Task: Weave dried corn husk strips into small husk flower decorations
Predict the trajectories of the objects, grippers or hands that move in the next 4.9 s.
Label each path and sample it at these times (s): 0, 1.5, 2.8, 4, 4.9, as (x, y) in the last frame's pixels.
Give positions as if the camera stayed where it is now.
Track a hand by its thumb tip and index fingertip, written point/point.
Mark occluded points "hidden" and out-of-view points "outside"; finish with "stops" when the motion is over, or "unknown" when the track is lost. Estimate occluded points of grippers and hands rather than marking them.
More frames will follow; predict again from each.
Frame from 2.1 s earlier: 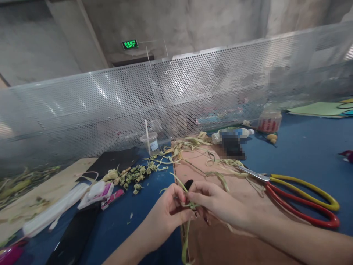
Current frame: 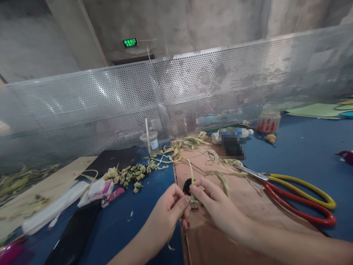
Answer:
left hand: (190, 194)/(185, 204) (190, 197)/(189, 195) (184, 197)/(182, 202) (194, 205)/(188, 195) (179, 189)/(178, 201)

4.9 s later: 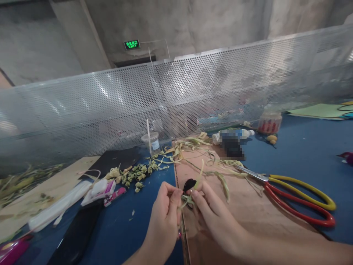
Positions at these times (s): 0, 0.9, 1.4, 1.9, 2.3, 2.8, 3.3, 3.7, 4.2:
knotted green corn husk strips: (188, 197) (194, 194) (193, 194) (188, 191) (195, 181) (193, 180) (187, 185) (185, 185) (183, 186)
left hand: (180, 189)/(178, 201) (190, 200)/(187, 206) (191, 203)/(192, 206) (187, 194)/(188, 205) (188, 193)/(196, 205) (193, 199)/(192, 201) (185, 191)/(185, 195) (184, 191)/(184, 193) (185, 191)/(180, 187)
right hand: (194, 191)/(194, 202) (197, 187)/(198, 197) (197, 187)/(198, 198) (193, 186)/(197, 196) (199, 176)/(204, 185) (197, 179)/(199, 184) (190, 184)/(191, 189) (188, 191)/(189, 190) (189, 198)/(187, 191)

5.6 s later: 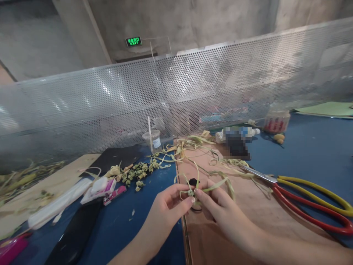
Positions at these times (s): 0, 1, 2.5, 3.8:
knotted green corn husk strips: (191, 193) (190, 195) (192, 202) (191, 204)
left hand: (194, 199)/(195, 193) (195, 200)/(195, 198) (192, 192)/(196, 213) (190, 193)/(193, 210)
right hand: (197, 189)/(197, 198) (195, 190)/(201, 202) (192, 202)/(188, 170) (196, 204)/(192, 205)

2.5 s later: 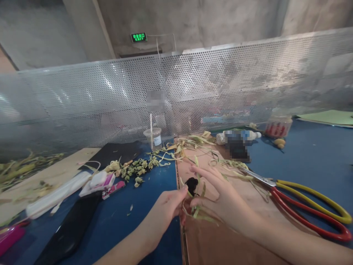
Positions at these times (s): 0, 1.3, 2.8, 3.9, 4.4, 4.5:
knotted green corn husk strips: (192, 200) (191, 202) (187, 197) (184, 194) (180, 189) (179, 189)
left hand: (192, 190)/(195, 211) (189, 191)/(192, 209) (187, 190)/(189, 205) (181, 185)/(176, 201) (174, 180)/(173, 194) (173, 179)/(172, 193)
right hand: (192, 201)/(189, 169) (195, 202)/(192, 203) (195, 203)/(185, 202) (189, 213)/(183, 182) (195, 219)/(186, 173) (197, 220)/(188, 172)

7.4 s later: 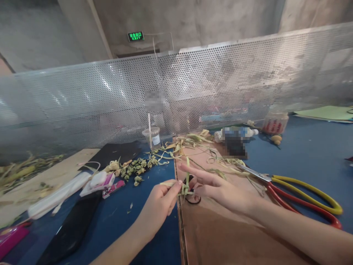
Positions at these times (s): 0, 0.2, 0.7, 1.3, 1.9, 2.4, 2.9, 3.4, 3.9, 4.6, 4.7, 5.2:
knotted green corn husk strips: (185, 188) (189, 194) (187, 191) (191, 191) (190, 192) (191, 198) (191, 197) (193, 196) (195, 198) (196, 202) stops
left hand: (181, 183)/(174, 199) (186, 187)/(182, 204) (182, 182)/(185, 194) (185, 189)/(186, 195) (184, 191)/(187, 196) (189, 197)/(194, 205) (188, 195)/(198, 195) (190, 195)/(198, 195) (193, 193)/(198, 196) (201, 218)/(197, 205) (201, 219)/(197, 204) (198, 205)/(200, 210)
right hand: (196, 193)/(182, 168) (198, 204)/(183, 167) (201, 200)/(183, 168) (207, 195)/(185, 165) (202, 194)/(186, 165) (191, 195)/(183, 171) (196, 191)/(188, 167) (195, 191)/(186, 167) (196, 195)/(188, 167) (203, 204)/(186, 168) (203, 203)/(188, 166) (201, 207)/(190, 165)

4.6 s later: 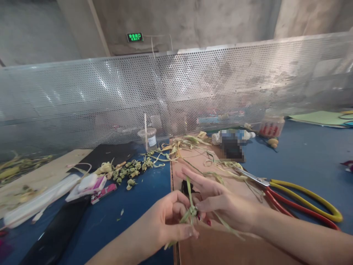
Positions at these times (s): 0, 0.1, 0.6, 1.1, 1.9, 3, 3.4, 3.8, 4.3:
knotted green corn husk strips: (192, 211) (194, 210) (192, 209) (189, 203) (195, 213) (188, 206) (184, 202) (184, 199) (186, 206)
left hand: (198, 229)/(193, 214) (197, 231)/(194, 213) (194, 214)/(197, 219) (186, 201)/(181, 216) (193, 214)/(189, 221) (189, 201)/(188, 206) (184, 198)/(178, 181) (181, 195)/(171, 171) (186, 200)/(190, 195)
right hand: (200, 213)/(183, 172) (200, 212)/(184, 170) (198, 215)/(186, 168) (199, 213)/(188, 164) (193, 199)/(184, 168) (190, 197)/(181, 171) (186, 210)/(180, 206) (188, 206)/(185, 202) (189, 216)/(187, 213)

